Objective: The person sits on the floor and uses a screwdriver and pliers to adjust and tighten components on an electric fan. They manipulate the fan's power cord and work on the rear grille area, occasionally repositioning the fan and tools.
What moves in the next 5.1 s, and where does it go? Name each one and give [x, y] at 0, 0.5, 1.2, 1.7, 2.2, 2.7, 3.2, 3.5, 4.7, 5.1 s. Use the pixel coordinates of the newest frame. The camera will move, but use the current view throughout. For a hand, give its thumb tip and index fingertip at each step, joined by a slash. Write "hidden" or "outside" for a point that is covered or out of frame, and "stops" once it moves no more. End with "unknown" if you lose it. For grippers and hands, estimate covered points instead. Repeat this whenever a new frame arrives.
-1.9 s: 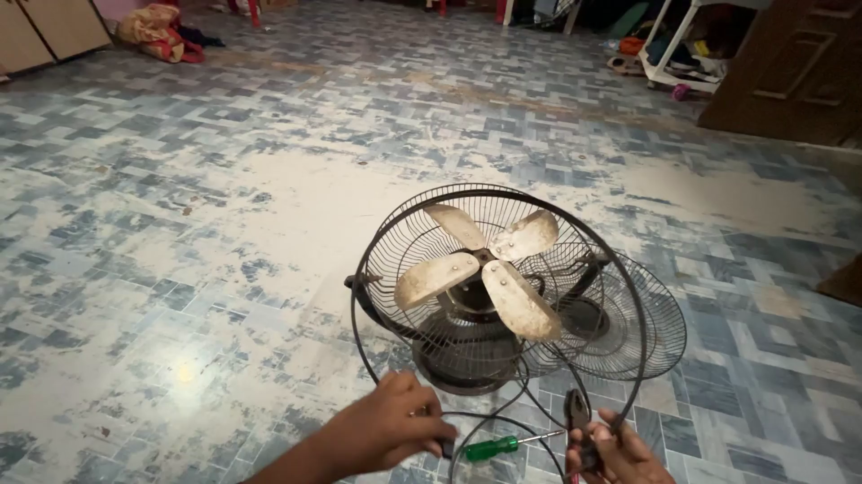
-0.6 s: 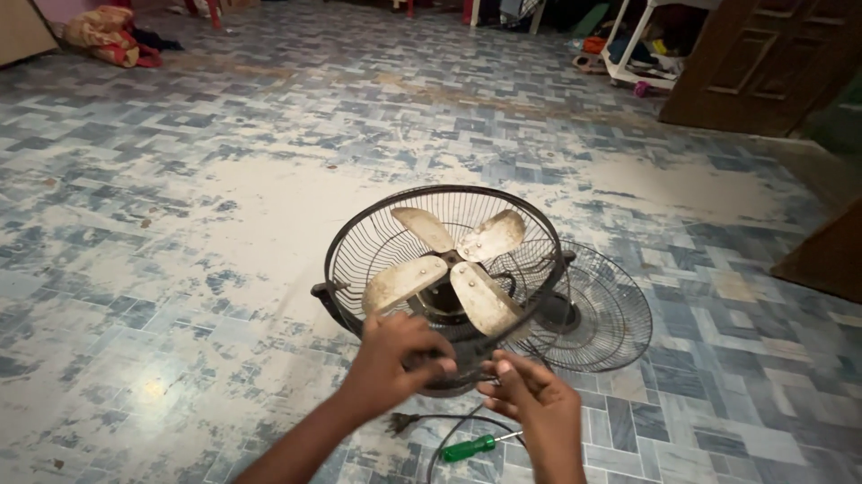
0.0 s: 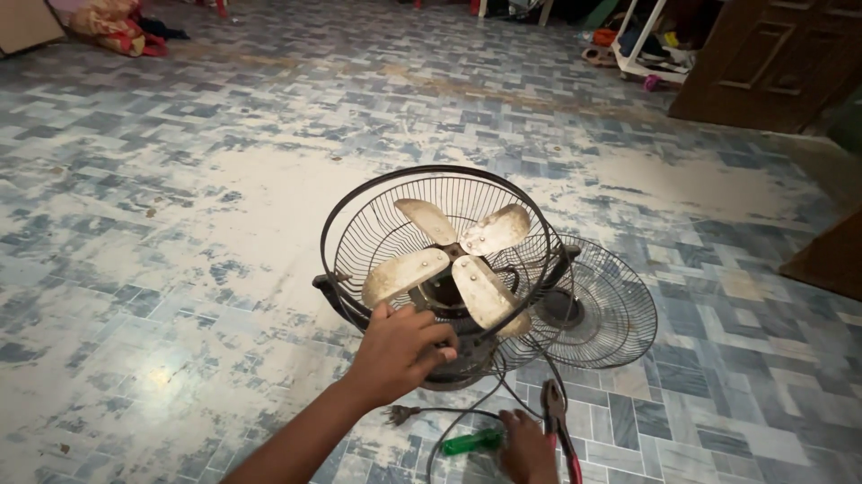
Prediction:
black fan guard ring: [436, 255] [435, 254] [436, 253] [434, 249] [438, 249] [441, 244] [447, 240] [445, 244] [442, 252] [440, 252]
green-handled screwdriver: [489, 438] [492, 412] [438, 423] stops
red-handled pliers: [560, 430] [560, 430] [560, 430] [579, 445] [581, 451] [535, 453] [523, 453] stops
left hand: [453, 356]/[447, 350] [457, 353]/[447, 346] [454, 354]/[446, 349] [445, 348]/[435, 339] [447, 349]/[436, 339] [444, 345]/[431, 338] [438, 340]/[426, 333] [437, 342]/[425, 335] stops
right hand: [506, 447]/[502, 411] [501, 424]/[499, 417] [534, 437]/[567, 414] [576, 401]/[560, 420] [563, 400]/[561, 421] [520, 404]/[540, 396] [498, 361]/[507, 363] [502, 360]/[512, 357] [436, 464]/[437, 456] [481, 432]/[489, 408]

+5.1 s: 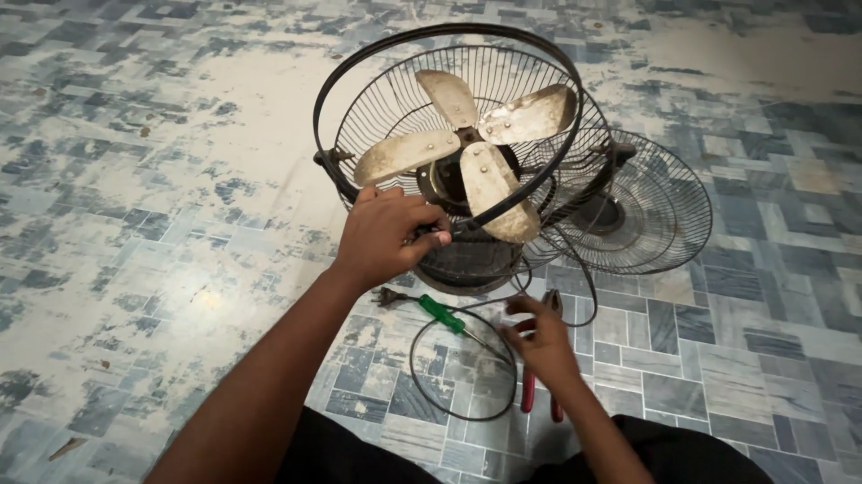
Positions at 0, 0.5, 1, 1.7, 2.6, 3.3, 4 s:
black fan guard ring: [448, 129] [442, 132] [416, 139] [444, 132] [476, 166] [479, 185] [468, 195]
left hand: [451, 240]/[438, 232] [452, 242]/[439, 233] [464, 259]/[457, 247] [472, 269]/[470, 257] [456, 287]/[445, 257] [427, 330]/[421, 301] [408, 353]/[400, 324]
right hand: [502, 329]/[510, 307] [515, 252]/[498, 248] [519, 260]/[506, 249] [608, 185]/[640, 176] [625, 146]/[630, 128] [630, 172]/[638, 152] [617, 181]/[623, 161]

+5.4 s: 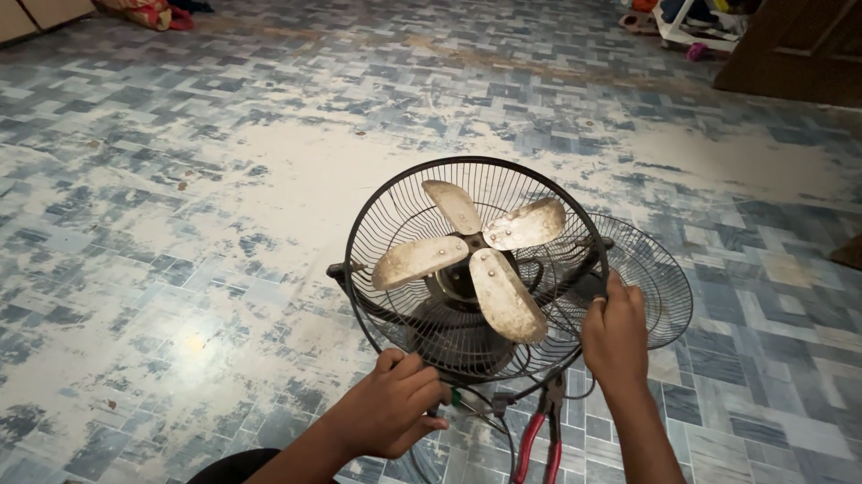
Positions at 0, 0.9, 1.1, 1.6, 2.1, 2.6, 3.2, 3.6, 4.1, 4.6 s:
left hand: [445, 427]/[438, 404] [477, 403]/[471, 387] [484, 416]/[475, 386] [485, 408]/[483, 377] [478, 394]/[478, 367] [463, 400]/[457, 359] [436, 403]/[442, 372] [439, 397]/[448, 367] [439, 396]/[445, 369] [439, 387]/[453, 370]
right hand: [600, 302]/[609, 270] [606, 300]/[597, 285] [606, 299]/[603, 285] [606, 299]/[608, 286] [534, 356]/[526, 330] [491, 389]/[496, 369] [491, 389]/[496, 374] stops

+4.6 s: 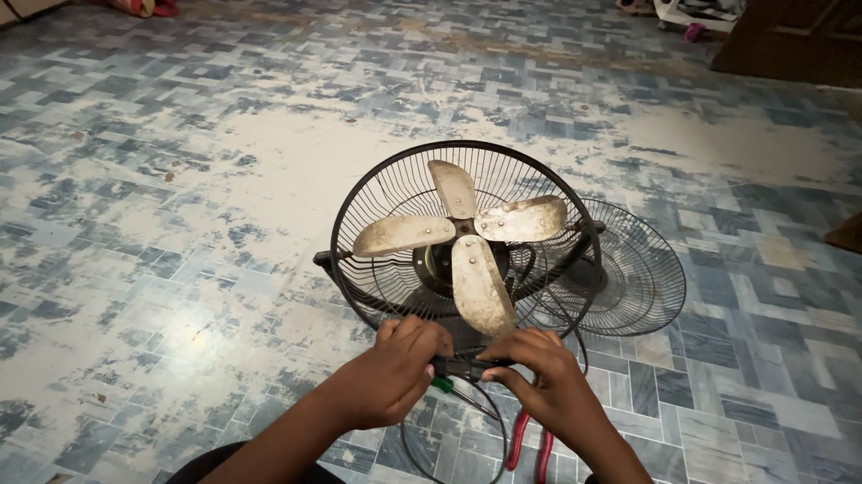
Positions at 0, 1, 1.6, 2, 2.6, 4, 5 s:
left hand: [430, 372]/[444, 354] [423, 370]/[443, 355] [425, 370]/[442, 357] [426, 370]/[440, 356] [433, 371]/[445, 357] [433, 385]/[452, 358] [485, 378]/[464, 361]
right hand: [483, 379]/[486, 360] [490, 381]/[489, 359] [490, 380]/[486, 359] [486, 375]/[486, 355] [481, 372]/[482, 353] [475, 372]/[487, 346] [583, 320]/[579, 326]

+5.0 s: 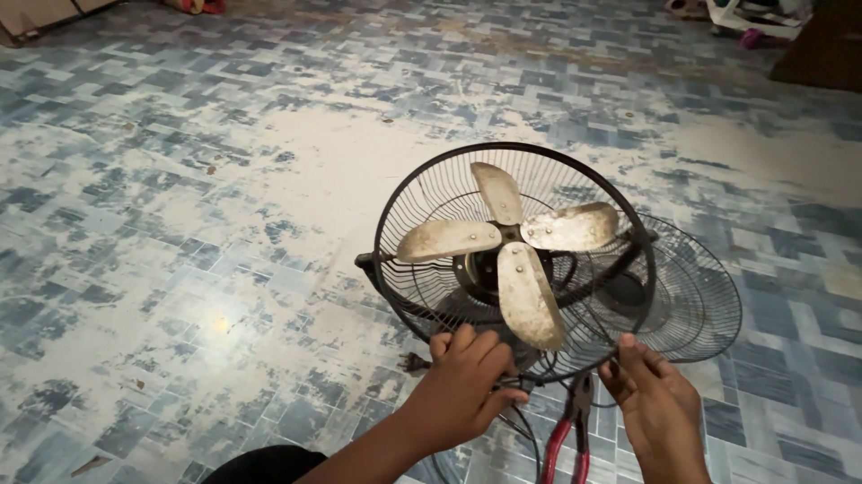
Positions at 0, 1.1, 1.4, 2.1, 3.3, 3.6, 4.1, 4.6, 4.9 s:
black fan guard ring: [515, 262] [511, 257] [514, 256] [510, 258] [504, 252] [505, 255] [503, 251] [491, 262] [490, 260]
left hand: [527, 395]/[504, 375] [493, 392]/[514, 361] [484, 371]/[502, 350] [486, 377]/[481, 360] [579, 365]/[562, 340] [564, 370]/[573, 332] [506, 366]/[506, 348] [532, 368]/[541, 358] [540, 365]/[544, 354]
right hand: [629, 341]/[624, 346] [534, 383]/[533, 363] [536, 383]/[539, 356] [538, 382]/[549, 364] [592, 360]/[608, 328] [571, 356]/[616, 333] [576, 356]/[613, 327] [610, 342]/[630, 309] [613, 332]/[628, 301]

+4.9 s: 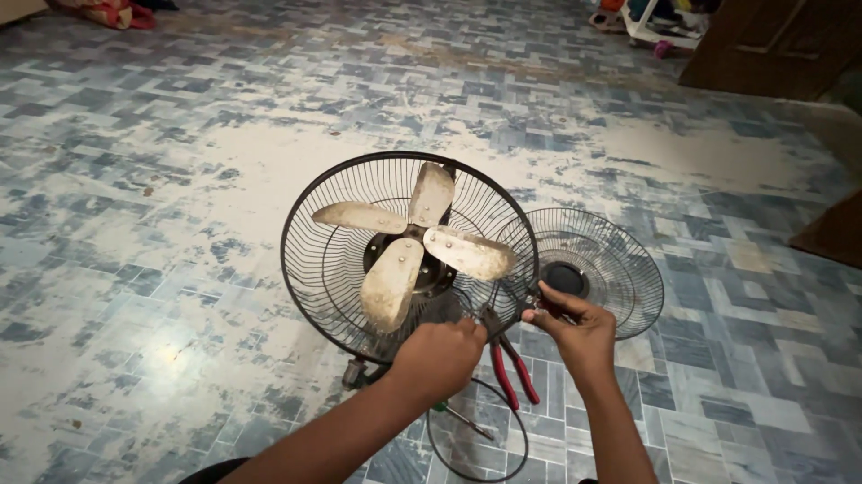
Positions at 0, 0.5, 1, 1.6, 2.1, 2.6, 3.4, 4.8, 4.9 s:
left hand: [462, 355]/[467, 344] [506, 338]/[544, 277] [518, 330]/[538, 277] [524, 326]/[538, 283] [521, 326]/[543, 284] [523, 327]/[544, 283] [519, 326]/[542, 282] [527, 313]/[539, 282] [525, 311]/[538, 281]
right hand: [527, 316]/[540, 285] [526, 313]/[534, 292] [530, 317]/[539, 290] [541, 317]/[540, 304] [455, 418]/[448, 414] [437, 420]/[435, 417] [531, 348]/[537, 336] [530, 322]/[533, 314] [528, 321]/[532, 313]

